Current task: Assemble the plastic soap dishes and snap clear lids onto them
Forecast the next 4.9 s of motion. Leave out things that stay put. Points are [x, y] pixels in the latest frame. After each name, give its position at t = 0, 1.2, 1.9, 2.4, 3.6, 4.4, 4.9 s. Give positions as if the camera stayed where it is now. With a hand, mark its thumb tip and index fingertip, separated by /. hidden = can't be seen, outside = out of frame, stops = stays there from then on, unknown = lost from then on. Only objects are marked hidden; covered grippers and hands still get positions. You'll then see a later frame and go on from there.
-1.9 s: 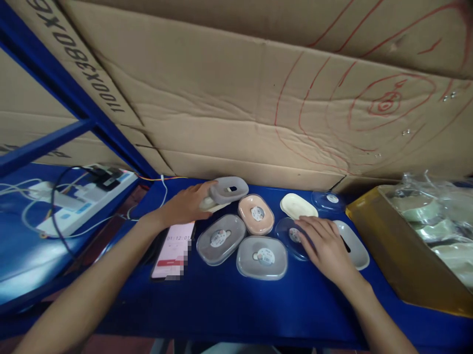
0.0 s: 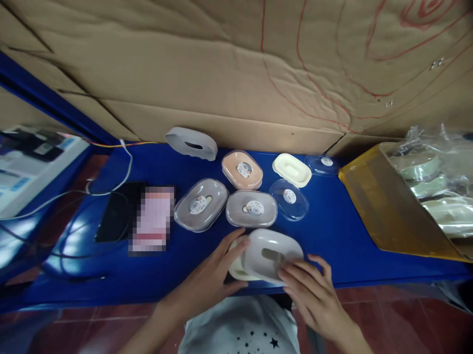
cream soap dish base: [241, 264] [247, 256] hidden hidden hidden hidden hidden
gray slotted soap dish: [272, 256] [247, 259] [252, 265] [255, 264] [345, 210] stops
clear lid with sticker: [324, 164] [322, 176] [255, 262] [257, 261] [349, 207] stops
gray slotted soap dish: [191, 144] [191, 144] [191, 144] [191, 144] [191, 144] [200, 150] [232, 277]
cream soap dish base: [292, 170] [292, 170] [292, 170] [292, 170] [292, 170] [284, 166] [280, 163]
left hand: [237, 279]/[249, 242] [228, 274]/[241, 252] [236, 284]/[235, 245] [234, 284]/[240, 244] [234, 269]/[244, 250] [186, 150]/[194, 131] [208, 289]/[236, 280]
right hand: [296, 285]/[279, 275] [318, 186]/[322, 169] [260, 292]/[249, 265] [261, 286]/[249, 262] [305, 220]/[304, 196] [287, 178]/[287, 165] [281, 173]/[283, 172]

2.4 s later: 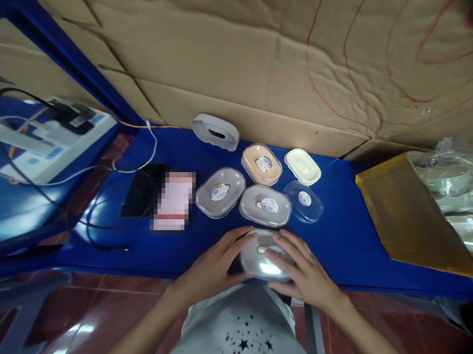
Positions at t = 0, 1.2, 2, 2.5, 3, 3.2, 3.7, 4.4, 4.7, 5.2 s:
gray slotted soap dish: [265, 256] [360, 215] stops
clear lid with sticker: [267, 254] [364, 212] stops
gray slotted soap dish: [216, 132] [216, 132] [221, 139] [249, 264] [230, 233] [268, 241] [268, 252] [269, 244] [268, 246] [277, 255]
cream soap dish base: [303, 166] [303, 166] [304, 164] [299, 160] [298, 258] [280, 267] [283, 280] [271, 242] [269, 244] hidden
clear lid with sticker: [304, 201] [304, 201] [304, 201] [304, 201] [304, 201] [304, 201] [304, 201] [304, 201] [312, 217] [281, 252]
left hand: [245, 272]/[255, 235] [247, 257]/[259, 240] [209, 137]/[218, 119] [226, 273]/[253, 268] [220, 249]/[227, 230] [251, 255]/[271, 244] [280, 284]/[284, 255] [255, 264]/[269, 246] [249, 263]/[259, 236] [259, 271]/[268, 230]
right hand: [271, 277]/[263, 252] [320, 219]/[322, 195] [304, 176]/[305, 164] [297, 171]/[299, 170] [314, 285]/[300, 279] [285, 276]/[274, 271] [293, 266]/[284, 247] [296, 258]/[287, 240] [306, 229]/[310, 212] [285, 277]/[275, 253]

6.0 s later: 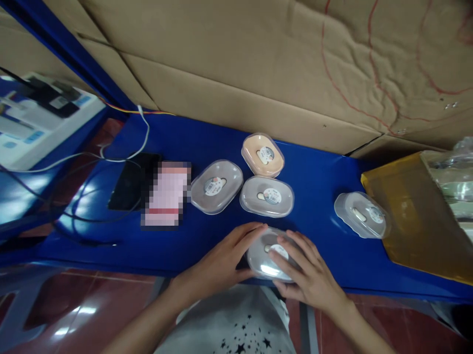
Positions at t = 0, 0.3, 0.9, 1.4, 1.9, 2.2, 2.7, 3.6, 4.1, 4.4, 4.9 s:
gray slotted soap dish: [272, 254] [272, 255] [311, 183] [320, 184] [320, 184] [320, 184] [320, 184] [326, 181] [344, 188] stops
clear lid with sticker: [275, 252] [276, 253] [320, 181] [338, 172] [369, 178] stops
clear lid with sticker: [215, 186] [215, 186] [221, 182] [215, 143] [202, 145] stops
gray slotted soap dish: [216, 189] [216, 189] [216, 189] [216, 189] [216, 189] [216, 189] [216, 189] [235, 172] [215, 137] [210, 185] [210, 185]
clear lid with sticker: [269, 196] [269, 196] [269, 196] [269, 196] [269, 203] [271, 203] [349, 163] [362, 171] stops
gray slotted soap dish: [267, 198] [267, 198] [267, 198] [267, 198] [267, 198] [267, 198] [267, 198] [267, 198] [264, 201] [271, 198] [318, 150]
clear lid with sticker: [265, 154] [265, 154] [265, 154] [265, 154] [270, 154] [274, 151] [267, 141] stops
left hand: [254, 271]/[268, 227] [253, 269]/[270, 233] [229, 198]/[221, 168] [222, 153]/[216, 134] [257, 167]/[278, 146] [272, 160]/[273, 147] [256, 155]/[262, 151] [229, 179]/[232, 172] [212, 147]/[219, 141] [239, 178]/[250, 166] [258, 221]/[265, 204]
right hand: [278, 274]/[269, 254] [278, 274]/[271, 255] [307, 201]/[311, 177] [327, 179]/[325, 161] [273, 218]/[269, 188] [272, 221]/[271, 189] [340, 176]/[344, 161] [316, 186]/[310, 171] [266, 220]/[259, 210] [276, 211]/[266, 204] [341, 165]/[329, 152]

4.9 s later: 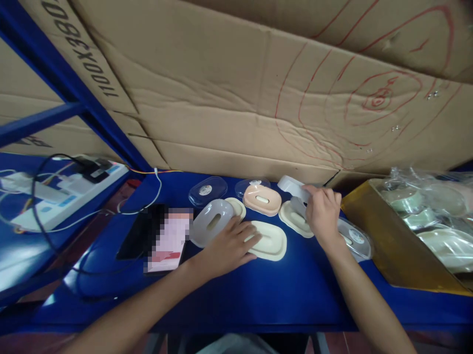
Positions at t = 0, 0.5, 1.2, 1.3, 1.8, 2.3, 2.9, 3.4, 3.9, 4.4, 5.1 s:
cream soap dish base: hidden hidden hidden hidden hidden hidden hidden [293, 279] [286, 255] [270, 252] [272, 253]
gray slotted soap dish: [355, 241] [355, 241] [355, 241] [355, 241] [340, 256] [294, 259] [289, 250] [314, 221] [324, 202] stops
clear lid with sticker: [356, 238] [356, 238] [356, 238] [356, 238] [343, 253] [305, 228] [290, 220] stops
gray slotted soap dish: [299, 209] [299, 209] [299, 209] [305, 216] [320, 217] stops
gray slotted soap dish: [212, 222] [212, 222] [212, 222] [212, 222] [212, 222] [212, 222] [212, 222] [212, 222] [212, 222] [222, 205] [228, 193]
cream soap dish base: [266, 241] [269, 246] [269, 247] [269, 247] [268, 248] [235, 250] [235, 250] [235, 250] [235, 250] [235, 250] [231, 255]
peach slotted soap dish: [262, 200] [258, 195] [295, 186] stops
left hand: [255, 256]/[260, 238] [258, 260]/[263, 245] [257, 260]/[264, 246] [256, 258]/[263, 246] [255, 257]/[261, 247] [269, 289]/[283, 277] [264, 269]/[278, 251] [271, 282]/[281, 270] [273, 267]/[266, 259] [225, 217]/[226, 199] [236, 246]/[242, 233]
right hand: [311, 196]/[301, 187] [259, 209]/[257, 198] [298, 195]/[293, 187] [310, 201]/[306, 189] [337, 261]/[338, 240] [293, 242]/[297, 218] [287, 269]/[286, 249] [320, 239]/[317, 227] [295, 228]/[287, 223] [277, 263]/[269, 261] [273, 270]/[266, 255]

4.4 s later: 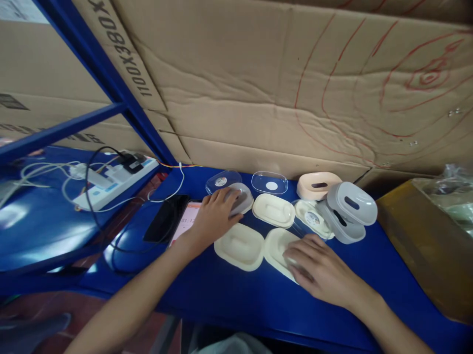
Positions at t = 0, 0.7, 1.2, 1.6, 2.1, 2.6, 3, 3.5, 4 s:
cream soap dish base: [285, 252] [286, 253] [316, 273] [316, 273] [316, 273] [316, 273] [316, 273] [307, 268] [322, 256]
gray slotted soap dish: [353, 204] [353, 204] [353, 204] [346, 202] [286, 233] [266, 246] [260, 256] [257, 250] [251, 233]
clear lid with sticker: [313, 219] [313, 219] [305, 227] [300, 216] stops
gray slotted soap dish: [236, 199] [244, 188] stops
cream soap dish base: [239, 247] [242, 249] [266, 253] [265, 249] [255, 243] [255, 247] [255, 251] [253, 242] [251, 228]
left hand: [239, 211]/[241, 193] [249, 241]/[256, 229] [266, 273]/[278, 242] [255, 269]/[272, 232] [257, 268]/[260, 216] [254, 278]/[262, 226] [246, 275]/[265, 242] [249, 272]/[264, 236] [253, 252]/[267, 231]
right hand: [292, 265]/[283, 261] [288, 272]/[280, 254] [304, 240]/[299, 218] [332, 221]/[339, 196] [297, 265]/[271, 242] [272, 274]/[255, 264] [263, 290]/[244, 275] [313, 289]/[302, 256] [338, 232]/[339, 217]

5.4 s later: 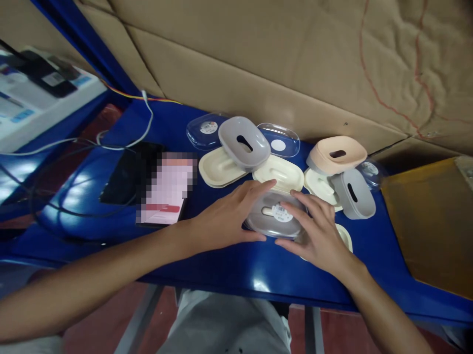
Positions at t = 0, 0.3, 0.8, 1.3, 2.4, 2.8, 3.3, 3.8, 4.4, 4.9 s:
cream soap dish base: [343, 239] [343, 239] [343, 239] [318, 243] [303, 240] [297, 239] [296, 246] [294, 252] [291, 246] [293, 253]
gray slotted soap dish: [274, 215] [272, 214] [269, 212] [255, 205] [241, 198] stops
clear lid with sticker: [277, 211] [275, 211] [272, 210] [258, 201] [244, 196] stops
gray slotted soap dish: [354, 193] [354, 193] [354, 193] [354, 193] [298, 235] [296, 242] [294, 249] [289, 255] [289, 249] [292, 253]
clear lid with sticker: [370, 171] [370, 171] [370, 171] [370, 171] [370, 171] [370, 171] [370, 171] [370, 171] [361, 175] [369, 192]
left hand: [263, 239]/[277, 181] [260, 236]/[279, 190] [259, 236]/[275, 195] [261, 244]/[283, 230] [273, 265]/[289, 264] [269, 265]/[284, 256] [270, 271]/[289, 266] [271, 269]/[288, 266] [265, 263]/[274, 259] [267, 262]/[269, 265]
right hand: [279, 239]/[281, 206] [278, 237]/[276, 206] [273, 240]/[272, 203] [313, 237]/[307, 234] [314, 261]/[296, 253] [325, 242]/[315, 223] [307, 256]/[299, 225] [296, 257]/[287, 225] [345, 188]/[371, 165] [389, 190]/[387, 179]

